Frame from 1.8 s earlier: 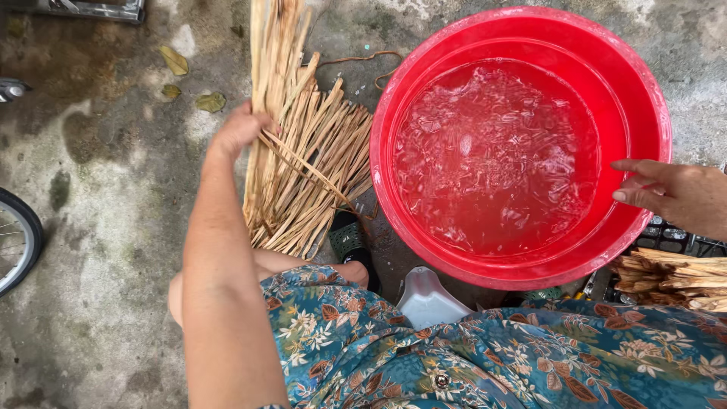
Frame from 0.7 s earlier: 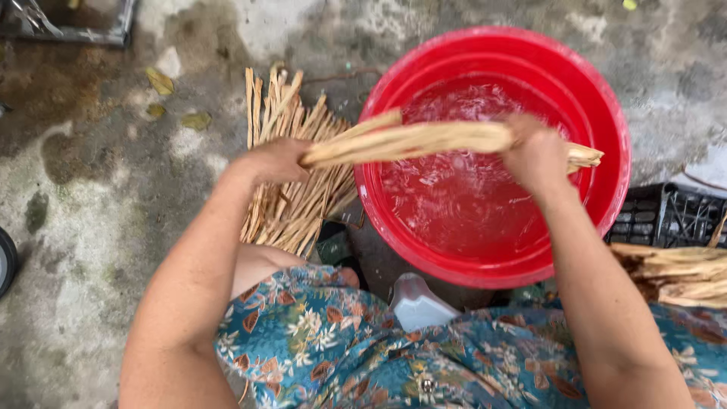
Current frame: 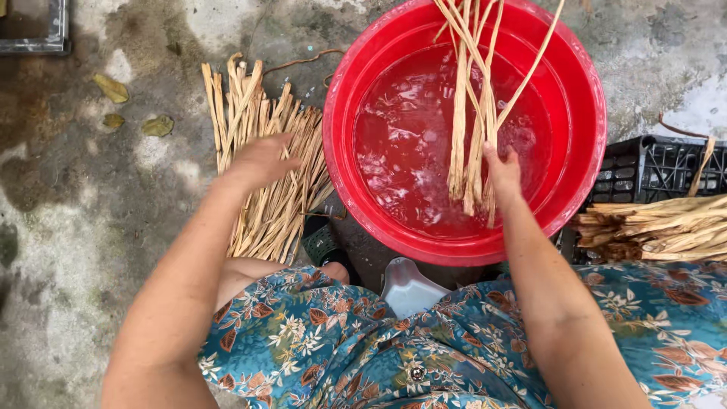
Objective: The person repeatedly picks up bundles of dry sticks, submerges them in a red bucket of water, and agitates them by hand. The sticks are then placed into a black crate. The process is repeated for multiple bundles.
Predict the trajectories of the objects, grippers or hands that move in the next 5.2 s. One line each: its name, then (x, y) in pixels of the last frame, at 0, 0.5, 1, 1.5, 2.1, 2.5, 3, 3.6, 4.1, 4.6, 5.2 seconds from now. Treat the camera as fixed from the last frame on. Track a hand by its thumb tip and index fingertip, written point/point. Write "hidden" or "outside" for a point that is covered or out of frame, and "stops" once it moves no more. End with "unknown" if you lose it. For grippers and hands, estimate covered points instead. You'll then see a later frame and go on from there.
bundle of dry tan stalks: (477, 85) (442, 105) (444, 106) (448, 114) (451, 120) (420, 112) (412, 122) (443, 121) (438, 137) (449, 138) (407, 145)
left hand: (300, 164)/(291, 136) (441, 180)/(416, 143) (435, 158)/(450, 166) (438, 167)/(446, 170) (429, 212)/(430, 207) (422, 157)/(436, 157) (403, 154)/(428, 142) (442, 170)/(452, 173) (436, 189)/(433, 191) (423, 141)/(444, 161) (401, 142)/(424, 136)
right hand: (474, 141)/(501, 132) (460, 155)/(454, 164) (442, 158)/(448, 152) (448, 158)/(439, 171) (466, 164)/(464, 159) (410, 164)/(430, 148) (412, 160)/(430, 145) (436, 166)/(428, 169) (455, 139)/(459, 148) (425, 155)/(425, 166) (422, 150)/(427, 135)

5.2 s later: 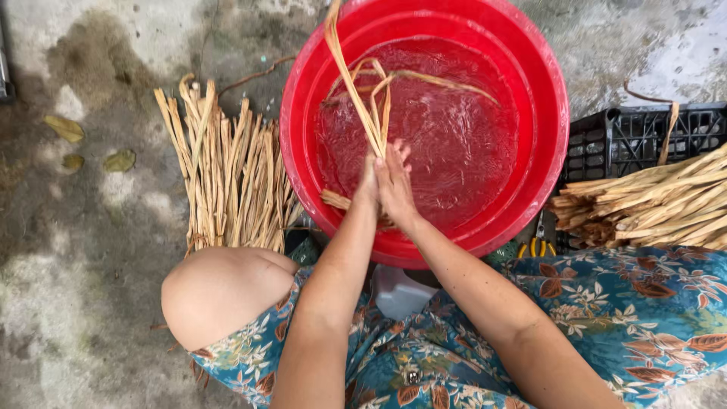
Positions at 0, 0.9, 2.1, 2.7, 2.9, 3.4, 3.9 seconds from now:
bundle of dry tan stalks: (378, 145) (414, 164) (389, 206) (403, 213) (406, 220) (367, 201) (358, 200)
left hand: (371, 143)/(395, 133) (426, 168)/(423, 169) (401, 145)/(421, 147) (434, 171)/(438, 174) (456, 198)/(456, 201) (390, 155)/(405, 139) (387, 153)/(404, 146)
right hand: (393, 149)/(398, 133) (433, 126)/(447, 124) (410, 148)/(414, 133) (448, 129)/(436, 140) (434, 139)/(449, 124) (387, 152)/(395, 139) (398, 146)/(409, 125)

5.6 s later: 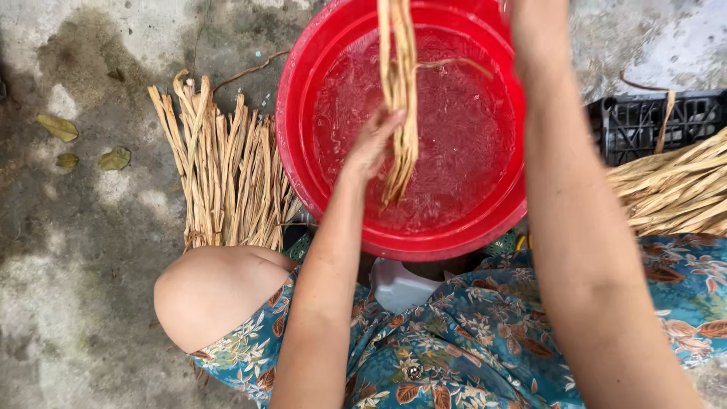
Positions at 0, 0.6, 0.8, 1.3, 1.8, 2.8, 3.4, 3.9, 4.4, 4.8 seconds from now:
bundle of dry tan stalks: (400, 80) (403, 105) (406, 106) (403, 111) (401, 110) (392, 104) (406, 98) (395, 91) (402, 92) (396, 101)
left hand: (406, 118)/(395, 109) (404, 165)/(401, 166) (418, 184)/(412, 187) (413, 173)/(411, 175) (400, 169)/(402, 170) (398, 161)/(396, 162) (403, 138)/(420, 139) (400, 138)/(422, 143) (398, 144)/(413, 146) (399, 151)/(406, 147)
right hand: (512, 2)/(503, 25) (418, 161)/(417, 156) (417, 160)/(413, 161) (416, 168)/(416, 162) (413, 167)/(417, 170) (417, 165)/(414, 165) (410, 148)/(416, 139) (412, 147)/(420, 137) (403, 149)/(406, 138) (416, 158)/(426, 149)

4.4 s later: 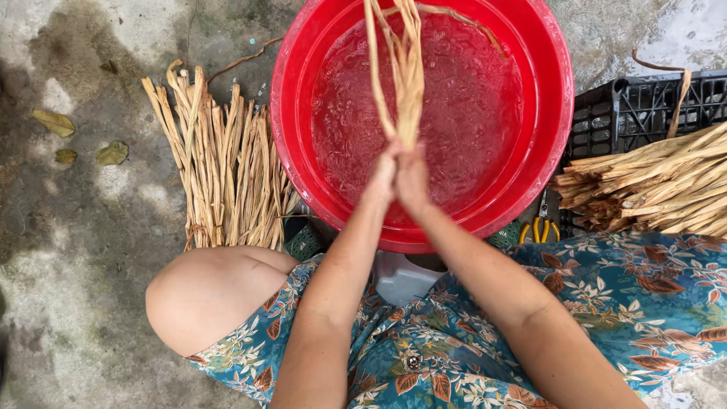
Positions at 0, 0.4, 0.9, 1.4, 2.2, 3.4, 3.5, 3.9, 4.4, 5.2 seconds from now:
bundle of dry tan stalks: (402, 77) (397, 87) (379, 83) (378, 81) (410, 85) (395, 99) (396, 101) (396, 97) (413, 95) (399, 99)
left hand: (399, 132)/(415, 133) (400, 139)/(408, 135) (388, 133)/(400, 131) (382, 128)/(399, 131) (387, 125)/(399, 132) (412, 155)/(409, 158) (410, 158)/(408, 165) (396, 147)/(396, 151) (431, 186)/(425, 182) (413, 169)/(408, 169)
right hand: (404, 137)/(407, 125) (418, 146)/(428, 136) (387, 150)/(390, 144) (390, 157)/(388, 158) (401, 120)/(398, 119) (404, 187)/(398, 164) (410, 180)/(398, 163) (422, 152)/(412, 147) (414, 149)/(411, 143) (409, 171)/(407, 168)

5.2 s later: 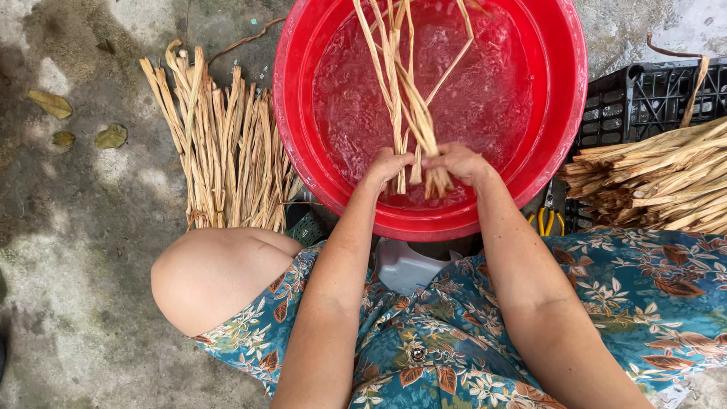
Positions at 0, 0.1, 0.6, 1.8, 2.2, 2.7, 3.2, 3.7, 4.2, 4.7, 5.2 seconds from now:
bundle of dry tan stalks: (404, 84) (408, 81) (397, 77) (615, 73) (687, 116) outside hidden hidden hidden hidden hidden
bundle of dry tan stalks: hidden hidden hidden hidden hidden hidden hidden hidden (217, 170) (223, 170) (156, 165)
left hand: (417, 157)/(411, 157) (415, 161)/(412, 161) (418, 134)/(420, 147) (381, 89)/(386, 96) (375, 93)/(378, 91) (367, 105)/(369, 100) (325, 58)/(322, 41) (203, 152)/(195, 154) (235, 177)/(190, 180) (246, 184)/(193, 187) (178, 168)/(156, 165)
right hand: (413, 159)/(411, 156) (422, 147)/(422, 144) (401, 157)/(404, 156) outside outside (638, 181)/(714, 173) (656, 28)/outside (568, 100)/(572, 64) (566, 117)/(562, 85) (578, 126)/(574, 98) (551, 103)/(545, 72)

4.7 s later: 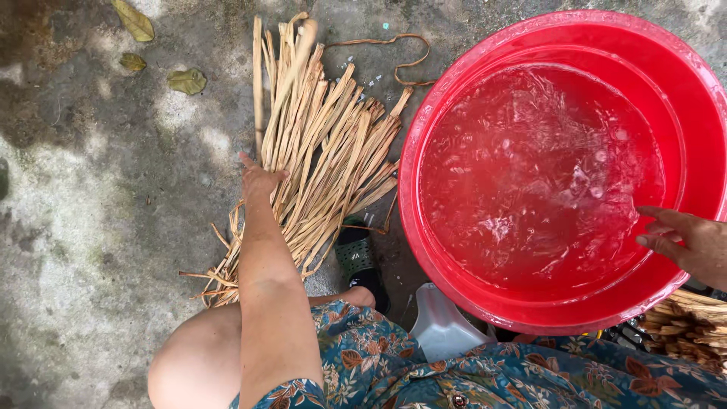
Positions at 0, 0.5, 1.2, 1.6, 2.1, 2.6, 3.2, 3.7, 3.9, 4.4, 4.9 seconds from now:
bundle of dry tan stalks: (275, 148) (217, 122) (421, 170) (558, 105) (484, 127) (491, 134) (502, 129) (494, 131) (494, 135) (496, 132) (500, 135)
left hand: (293, 170)/(238, 152) (239, 135)/(214, 121) (415, 190)/(432, 179) (557, 106)/(575, 73) (480, 204)/(464, 190) (480, 176)/(492, 167) (492, 190)/(498, 195) (487, 181)/(485, 186) (479, 183)/(474, 183) (491, 177)/(496, 179) (485, 182)/(495, 187)
right hand: (640, 241)/(642, 211) (628, 212)/(630, 180) (459, 205)/(482, 135) (555, 156)/(577, 127) (495, 184)/(487, 188) (481, 184)/(506, 171) (503, 189)/(486, 186) (498, 183)/(482, 196) (546, 185)/(540, 187) (501, 181)/(510, 169) (504, 190)/(505, 178)

